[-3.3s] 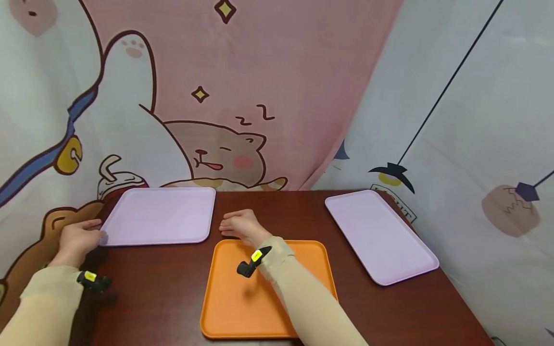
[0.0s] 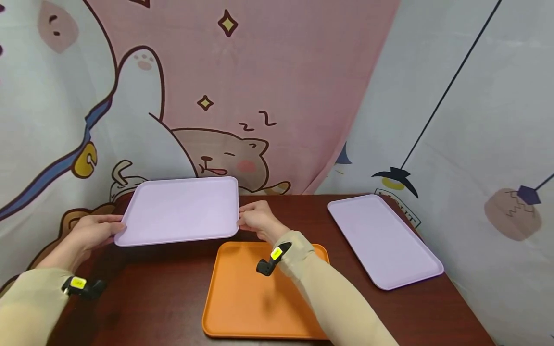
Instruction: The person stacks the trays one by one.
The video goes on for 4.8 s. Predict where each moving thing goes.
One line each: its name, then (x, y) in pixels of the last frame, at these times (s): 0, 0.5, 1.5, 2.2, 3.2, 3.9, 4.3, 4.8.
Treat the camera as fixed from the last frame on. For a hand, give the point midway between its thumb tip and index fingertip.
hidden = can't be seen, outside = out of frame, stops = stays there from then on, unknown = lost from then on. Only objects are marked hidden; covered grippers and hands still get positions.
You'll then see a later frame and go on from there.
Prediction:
lavender plastic tray: (181, 210) (185, 208) (206, 210) (226, 216) (250, 225) (262, 237) (268, 244) (271, 250)
left hand: (127, 223) (130, 222) (150, 223) (169, 228) (192, 238) (204, 250) (210, 256) (213, 262)
right hand: (242, 217) (248, 218) (273, 222) (294, 230) (322, 243) (336, 258) (343, 265) (348, 271)

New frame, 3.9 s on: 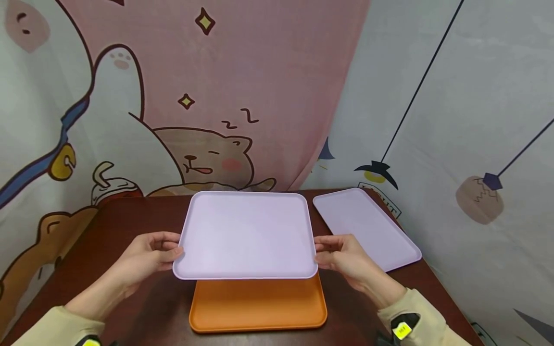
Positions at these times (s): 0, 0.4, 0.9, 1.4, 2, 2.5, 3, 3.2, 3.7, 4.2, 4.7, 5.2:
lavender plastic tray: (247, 233) (253, 239) (256, 245) (258, 251) (260, 258) (259, 262) (263, 264) (263, 265) (262, 268) (261, 270) (259, 272) (259, 274)
left hand: (189, 247) (195, 253) (198, 259) (201, 264) (203, 272) (203, 277) (205, 279) (206, 281) (206, 285) (204, 287) (204, 289) (203, 292)
right hand: (319, 249) (325, 256) (330, 261) (331, 268) (332, 273) (332, 276) (333, 280) (335, 280) (334, 283) (332, 287) (331, 290) unknown

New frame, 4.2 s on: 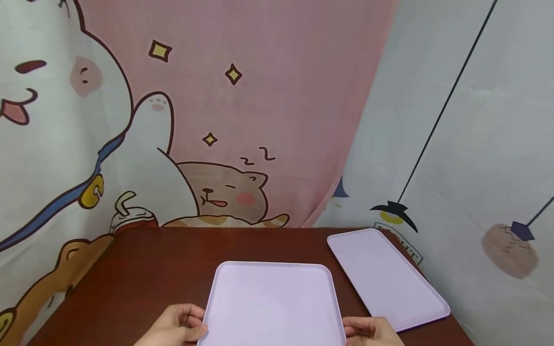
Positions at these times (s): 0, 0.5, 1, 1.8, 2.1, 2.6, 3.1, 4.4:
lavender plastic tray: (273, 309) (270, 312) (270, 315) (268, 318) (269, 320) stops
left hand: (212, 325) (211, 328) (210, 331) (208, 336) stops

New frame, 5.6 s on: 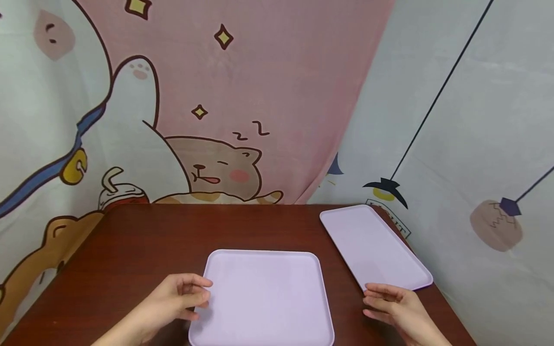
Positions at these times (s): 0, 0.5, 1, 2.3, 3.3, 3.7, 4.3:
left hand: (216, 292) (233, 279) (246, 275) (291, 270) (320, 249) (325, 240) (321, 235)
right hand: (372, 295) (406, 287) (415, 295) (418, 288) (428, 284) (430, 281) (430, 288)

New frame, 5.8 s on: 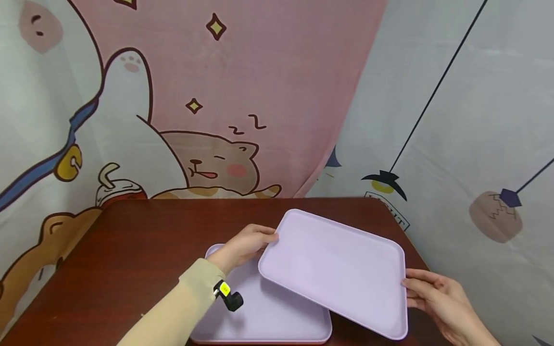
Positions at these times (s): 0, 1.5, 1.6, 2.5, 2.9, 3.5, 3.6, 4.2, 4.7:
lavender plastic tray: (336, 269) (301, 266) (299, 266) (282, 269) (274, 270) (269, 274) (268, 275) (265, 282) (265, 286)
left hand: (285, 236) (246, 247) (243, 247) (225, 255) (218, 258) (212, 261) (212, 262) (209, 268) (209, 275)
right hand: (406, 279) (368, 261) (367, 261) (351, 256) (343, 256) (337, 260) (336, 260) (332, 267) (331, 270)

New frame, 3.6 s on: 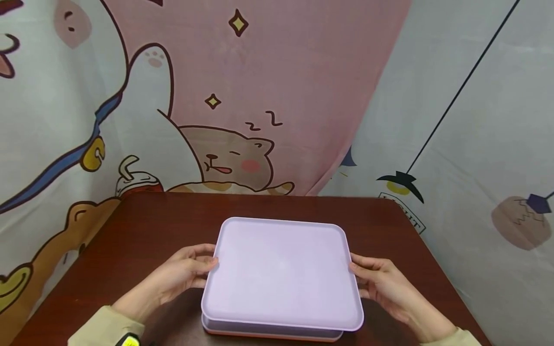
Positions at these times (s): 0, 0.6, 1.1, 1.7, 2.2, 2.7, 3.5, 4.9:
lavender plastic tray: (282, 271) (279, 278) (278, 282) (277, 283) (277, 283) (275, 283) stops
left hand: (227, 256) (224, 262) (224, 268) (223, 271) (224, 274) (224, 274) (223, 273) (220, 275)
right hand: (351, 260) (347, 267) (345, 269) (343, 271) (341, 272) (340, 275) (339, 277) (340, 283)

